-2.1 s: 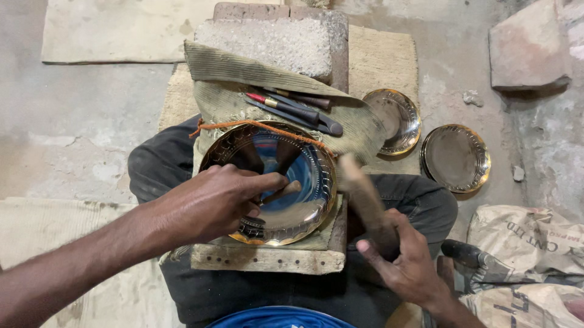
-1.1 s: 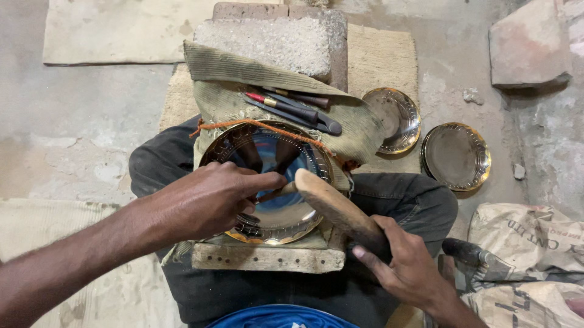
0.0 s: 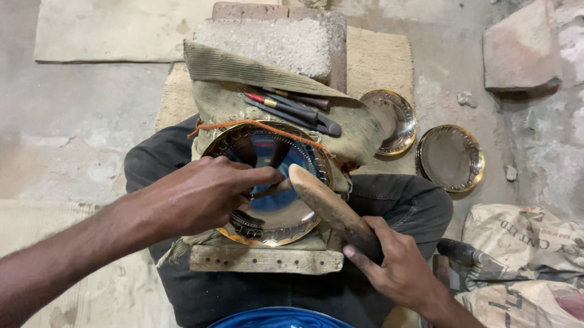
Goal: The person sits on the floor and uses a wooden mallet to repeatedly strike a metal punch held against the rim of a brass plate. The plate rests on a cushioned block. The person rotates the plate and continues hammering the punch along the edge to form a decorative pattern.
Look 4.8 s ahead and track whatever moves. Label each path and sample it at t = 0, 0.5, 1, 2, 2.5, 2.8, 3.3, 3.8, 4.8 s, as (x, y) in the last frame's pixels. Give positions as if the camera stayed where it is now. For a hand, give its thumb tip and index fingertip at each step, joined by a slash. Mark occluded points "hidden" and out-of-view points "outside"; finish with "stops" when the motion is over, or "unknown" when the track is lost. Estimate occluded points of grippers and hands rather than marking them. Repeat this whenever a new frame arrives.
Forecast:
wooden mallet: (335, 212) (330, 132) (348, 154) (375, 138) (350, 173) (385, 155) (348, 176) (355, 183) (394, 172)
metal punch with wooden handle: (270, 190) (233, 160) (289, 188) (287, 190) (282, 192) (289, 189) (284, 193) (285, 193) (291, 195)
left hand: (235, 200)/(268, 188) (239, 197)/(245, 144) (285, 219)/(294, 178) (284, 214)/(290, 180) (280, 216)/(289, 181) (278, 216)/(291, 183) (278, 215)/(293, 182) (275, 220)/(290, 186) (274, 219)/(293, 185)
right hand: (347, 251)/(359, 223) (334, 180)/(353, 157) (369, 198)/(380, 159) (415, 193)/(399, 154) (411, 197)/(401, 159) (408, 195)/(409, 161) (405, 204)/(400, 172) (408, 210)/(400, 174) (393, 221)/(397, 194)

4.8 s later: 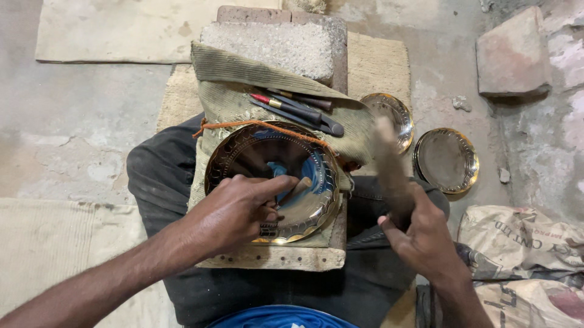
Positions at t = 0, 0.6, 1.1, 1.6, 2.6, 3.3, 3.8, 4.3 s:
wooden mallet: (392, 173) (375, 189) (360, 192) (349, 208) (358, 205) (334, 145) (380, 117) (355, 160)
metal punch with wooden handle: (292, 194) (292, 193) (289, 194) (286, 193) (276, 171) (289, 188) stops
left hand: (276, 218)/(295, 184) (275, 215)/(299, 182) (273, 217)/(297, 186) (265, 215)/(294, 183) (257, 195)/(293, 159) (286, 219)/(298, 175) (289, 210)/(283, 175) (290, 214)/(288, 180)
right hand: (391, 221)/(395, 195) (381, 224)/(387, 194) (385, 233)/(387, 201) (384, 242)/(385, 209) (364, 233)/(373, 206) (359, 188)/(367, 148) (399, 179)/(388, 144) (420, 168)/(407, 136)

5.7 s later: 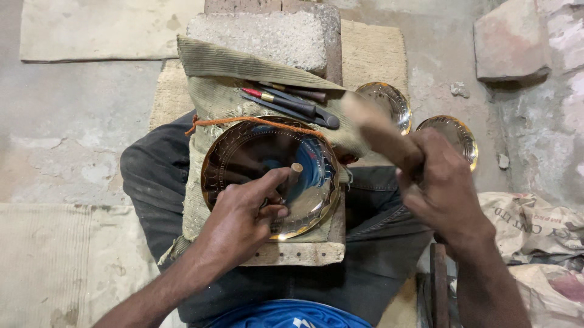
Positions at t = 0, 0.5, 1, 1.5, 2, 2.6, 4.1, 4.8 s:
wooden mallet: (385, 135) (401, 160) (345, 256) (345, 256) (345, 256) (345, 256) (345, 256) (366, 199)
metal punch with wooden handle: (291, 184) (245, 164) (208, 170) (228, 171) (226, 174) (227, 170) (229, 92) (302, 180)
brass plate: (271, 178) (271, 178) (266, 176) (426, 133) (384, 109) stops
brass plate: (448, 143) (448, 143) (448, 143) (448, 143) (444, 148) (498, 111) (279, 176) (274, 177)
left hand: (281, 210)/(295, 169) (258, 195)/(252, 158) (235, 193)/(217, 153) (249, 191)/(234, 151) (244, 193)/(230, 158) (247, 187)/(231, 151) (241, 122)/(239, 80) (305, 210)/(306, 166)
right hand: (410, 174)/(405, 143) (387, 214)/(401, 184) (320, 180)/(321, 165) (469, 129)/(463, 129) (464, 154)/(478, 146) (552, 115)/(545, 116) (344, 127)/(345, 131) (353, 220)/(356, 198)

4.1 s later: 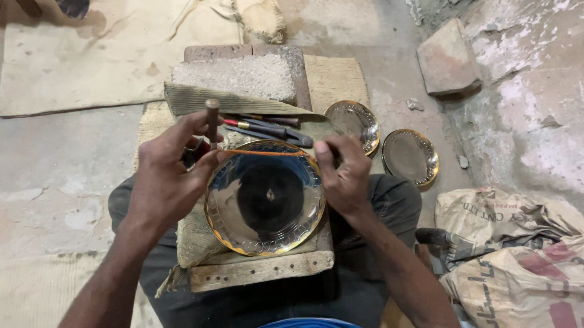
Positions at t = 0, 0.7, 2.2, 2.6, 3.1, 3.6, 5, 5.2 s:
wooden mallet: (332, 269) (349, 211) (331, 169) (332, 170) (342, 164) (339, 161) (358, 158) (361, 159)
metal punch with wooden handle: (213, 126) (288, 199) (280, 202) (282, 202) (284, 200) (285, 201) stops
left hand: (226, 152)/(221, 115) (294, 227)/(290, 186) (283, 221)/(281, 194) (284, 223)/(283, 193) (283, 224)/(284, 188) (281, 228)/(284, 191) (278, 230)/(287, 191) (278, 233)/(286, 193)
right hand: (319, 147)/(321, 150) (340, 233)/(341, 212) (386, 177)/(360, 151) (387, 175)/(364, 153) (392, 184)/(370, 157) (389, 188)/(373, 159) (370, 202)/(374, 174) (368, 206)/(375, 174)

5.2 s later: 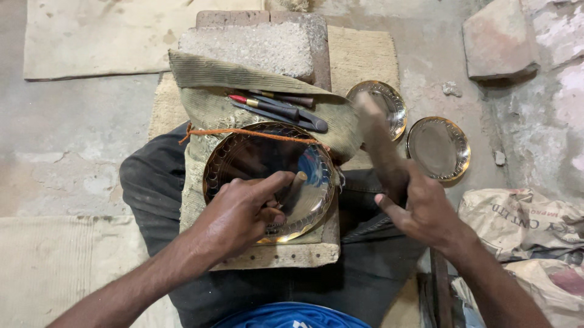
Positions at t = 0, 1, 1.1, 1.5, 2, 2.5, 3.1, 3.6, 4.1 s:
wooden mallet: (381, 148) (391, 172) (350, 195) (349, 197) (392, 178) (346, 202) (353, 195) (360, 200) (376, 192)
left hand: (284, 219)/(295, 178) (275, 218)/(294, 183) (275, 217)/(296, 181) (276, 218)/(295, 182) (269, 216)/(295, 181) (266, 214)/(288, 184) (262, 212)/(291, 183) stops
right hand: (383, 198)/(395, 164) (379, 220)/(390, 191) (388, 231)/(382, 195) (380, 235)/(376, 198) (375, 221)/(391, 195) (364, 237)/(371, 206) (360, 231)/(371, 207) (358, 237)/(373, 213) (361, 238)/(380, 214)

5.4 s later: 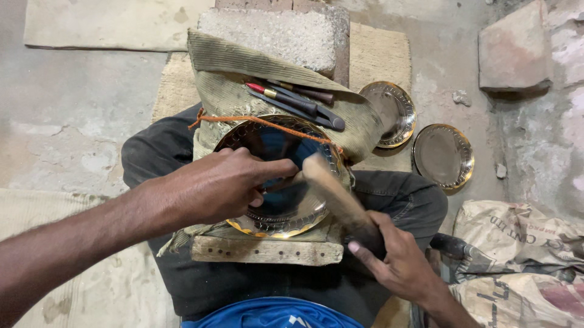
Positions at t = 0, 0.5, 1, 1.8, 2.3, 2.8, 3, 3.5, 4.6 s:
wooden mallet: (344, 206) (349, 205) (349, 188) (346, 143) (344, 170) (380, 144) (367, 151) (369, 148) (356, 166)
metal punch with wooden handle: (285, 184) (284, 182) (276, 157) (287, 180) (282, 184) (289, 179) stops
left hand: (259, 196)/(299, 171) (258, 201)/(296, 172) (267, 178)/(304, 149) (284, 211)/(290, 174) (277, 204)/(284, 169) (280, 206)/(290, 178) stops
right hand: (355, 250)/(364, 218) (355, 246)/(367, 213) (346, 229)/(364, 202) (361, 187)/(370, 147) (396, 196)/(387, 164) (392, 191)/(398, 164) (388, 193)/(390, 167) (386, 202)/(390, 175) (388, 215)/(386, 177)

